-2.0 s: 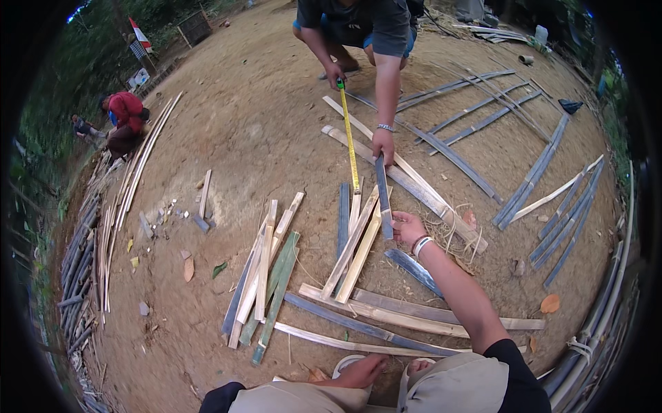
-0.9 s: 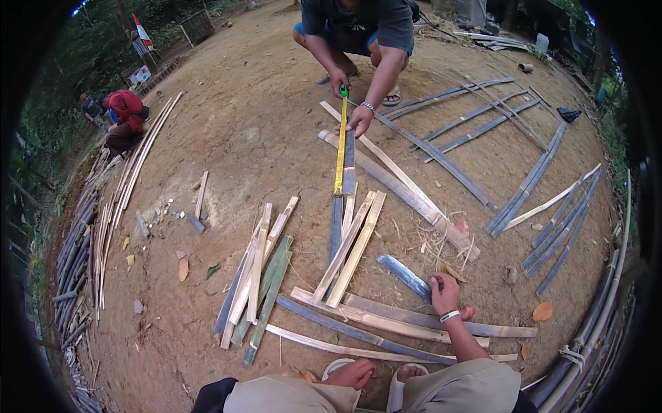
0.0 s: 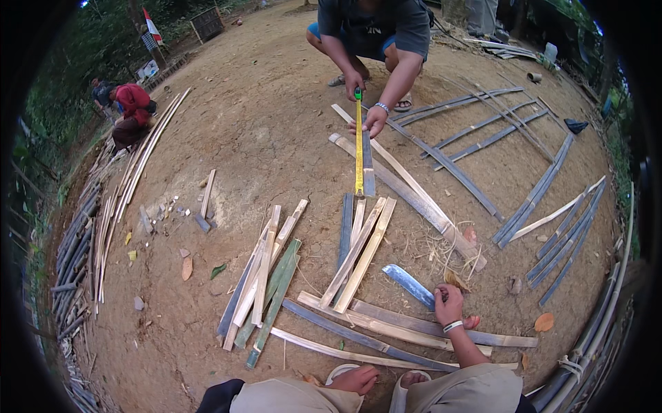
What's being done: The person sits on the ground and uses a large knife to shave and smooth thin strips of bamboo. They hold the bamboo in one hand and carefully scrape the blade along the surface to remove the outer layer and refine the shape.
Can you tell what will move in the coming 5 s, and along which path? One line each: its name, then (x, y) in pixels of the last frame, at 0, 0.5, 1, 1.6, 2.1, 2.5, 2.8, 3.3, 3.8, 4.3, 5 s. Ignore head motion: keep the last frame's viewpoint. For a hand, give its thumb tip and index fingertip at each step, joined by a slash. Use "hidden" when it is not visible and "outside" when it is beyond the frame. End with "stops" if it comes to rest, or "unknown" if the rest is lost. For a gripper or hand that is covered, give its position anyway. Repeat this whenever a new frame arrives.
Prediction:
large knife with a reddish handle: (423, 295) (423, 295) (423, 295) (423, 295) (423, 295) (428, 298) (428, 298) (430, 299) (429, 298) (429, 299) (468, 289)
bamboo strip with a pale face and brown back: (366, 257) (366, 257) (366, 257) (366, 257) (366, 257) (366, 257) (370, 251) (361, 247) (367, 252) (376, 262) (394, 306)
left hand: (375, 380)/(377, 374) (375, 380)/(377, 374) (376, 380)/(378, 375) (375, 381)/(378, 375) (370, 365)/(372, 359) (347, 306)/(339, 295) (342, 301)/(333, 288) (331, 287)/(328, 287) (339, 287)/(342, 290) (357, 287)/(359, 296) (376, 328)/(377, 339)
right hand: (438, 291)/(440, 289) (438, 291)/(440, 290) (439, 291)/(440, 291) (439, 291)/(440, 292) (440, 302)/(444, 299) (436, 316)/(446, 303) (436, 320)/(445, 306) (437, 318)/(445, 306) (437, 317)/(445, 306) (436, 317)/(445, 305) (468, 314)/(472, 318)

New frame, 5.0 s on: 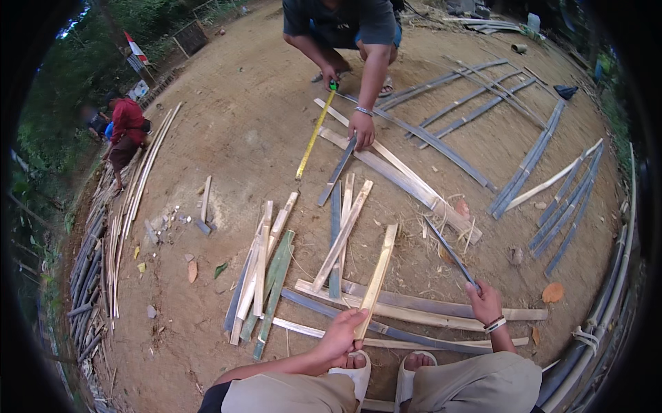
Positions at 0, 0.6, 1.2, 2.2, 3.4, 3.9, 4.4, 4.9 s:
large knife with a reddish handle: (457, 260) (360, 317) (381, 307) (444, 289) stops
bamboo strip with a pale face and brown back: (376, 282) (383, 285) (369, 279) (376, 279) (369, 260) stops
left hand: (366, 307)/(368, 319) (371, 329)/(373, 332) (377, 328)/(373, 325) (363, 320)/(364, 324) (355, 302)/(359, 306) (349, 318)/(349, 316) (262, 304)/(250, 301) (248, 299)/(253, 302)
right hand: (465, 288)/(472, 293) (399, 330)/(405, 319) (404, 330)/(410, 328) (450, 312)/(460, 312) stops

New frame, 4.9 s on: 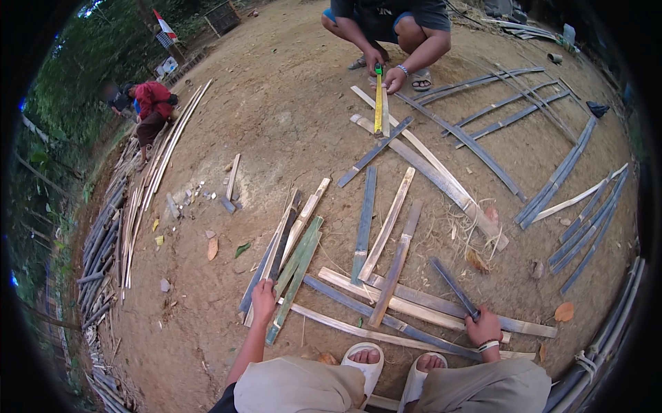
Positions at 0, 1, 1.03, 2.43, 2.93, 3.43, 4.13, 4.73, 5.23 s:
large knife with a reddish handle: (460, 293) (409, 291) (406, 290) (414, 319) (413, 310) (416, 310) (427, 292) (435, 287) (411, 318)
bamboo strip with a pale face and dark back: (283, 240) (434, 290) (435, 288) (437, 293) (435, 293) (436, 294) (443, 290) (444, 291) (437, 295)
left hand: (270, 281)/(274, 285) (383, 320)/(396, 312) (385, 322)/(401, 313) (396, 334)/(402, 331) (399, 339)/(405, 332) (398, 337)/(404, 330) (395, 336)/(393, 338) (396, 342)/(398, 340) (394, 354)/(389, 357)
right hand: (466, 318)/(477, 315) (446, 319)/(445, 321) (445, 320)/(443, 322) (445, 332)/(449, 332) (447, 329)/(445, 325) (442, 332)/(445, 331) (448, 315)/(454, 321) (453, 306)/(454, 314) (449, 322)/(454, 329)

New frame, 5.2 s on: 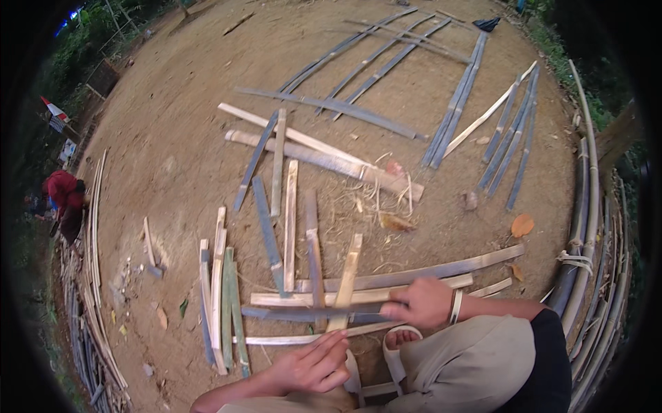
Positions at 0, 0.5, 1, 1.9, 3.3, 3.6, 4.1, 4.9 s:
large knife with a reddish handle: (346, 311) (340, 302) (352, 260) (336, 286) (357, 265) (368, 246) (383, 243) (363, 256)
bamboo strip with a pale face and dark back: (345, 289) (346, 287) (352, 280) (338, 277) (337, 282) (337, 282) (336, 279) (323, 278)
left hand: (339, 357)/(334, 364) (344, 354)/(338, 359) (353, 343)/(343, 354) (328, 340)/(319, 350) (326, 344)/(314, 359) (323, 341)/(311, 355) (324, 339)/(309, 350) (308, 327)/(293, 331)
right hand: (386, 301)/(401, 301) (383, 307)/(401, 302) (385, 273)/(400, 274) (376, 280)/(390, 285) (385, 257)/(401, 263) (395, 251)/(411, 259) (408, 253)/(422, 261) (396, 257)/(410, 266)

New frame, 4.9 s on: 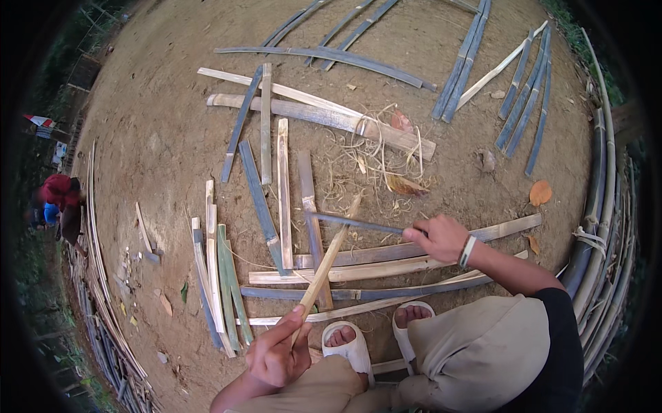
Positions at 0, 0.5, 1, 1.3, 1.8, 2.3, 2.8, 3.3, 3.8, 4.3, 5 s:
large knife with a reddish handle: (370, 226) (371, 225) (367, 230) (365, 231) (374, 215) (370, 206) (326, 220) (294, 183) (319, 303) (328, 301) (335, 286)
bamboo strip with a pale face and dark back: (324, 266) (321, 268) (310, 268) (313, 269) (312, 270) (368, 292) (321, 248) (302, 277) (326, 282) (342, 289) (344, 286)
left hand: (309, 323)/(292, 333) (306, 324)/(288, 333) (288, 314)/(270, 324) (291, 316)/(274, 326) (287, 316)/(272, 324) (379, 352)/(377, 350) (212, 316)/(183, 259) (280, 313)/(282, 301) (317, 336)/(325, 333) (344, 345)/(349, 347) (344, 344)/(348, 351)
right hand: (407, 228)/(423, 235) (412, 221)/(429, 230) (409, 233)/(424, 241) (405, 232)/(422, 241) (412, 223)/(426, 232) (374, 265)/(377, 259) (369, 292)/(363, 270) (340, 226)/(342, 209) (364, 311)/(384, 298) (383, 299)/(404, 290) (380, 285)/(396, 276)

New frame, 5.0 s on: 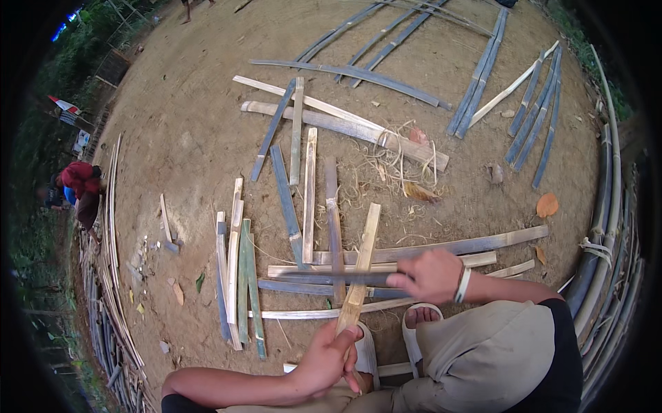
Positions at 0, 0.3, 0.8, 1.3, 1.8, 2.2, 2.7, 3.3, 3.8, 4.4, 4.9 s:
large knife with a reddish handle: (352, 277) (353, 277) (367, 239) (357, 260) (388, 219) (390, 222) (390, 232) (372, 241) (383, 230) (406, 211) (399, 230)
left hand: (356, 327)/(359, 336) (357, 330)/(360, 336) (363, 332)/(364, 335) (359, 329)/(363, 333) (357, 328)/(365, 333) (353, 327)/(363, 334) (350, 322)/(359, 330) (347, 315)/(359, 324) (357, 309)/(367, 314) (352, 308)/(363, 315) (341, 315)/(354, 323)
right hand: (393, 277)/(408, 272) (396, 280)/(412, 277) (403, 251)/(419, 251) (392, 270)/(412, 265) (413, 236)/(430, 241) (421, 231)/(437, 237) (419, 247)/(431, 251) (406, 247)/(418, 251) (415, 239)/(428, 243) (431, 224)/(445, 229) (430, 239)/(443, 243)

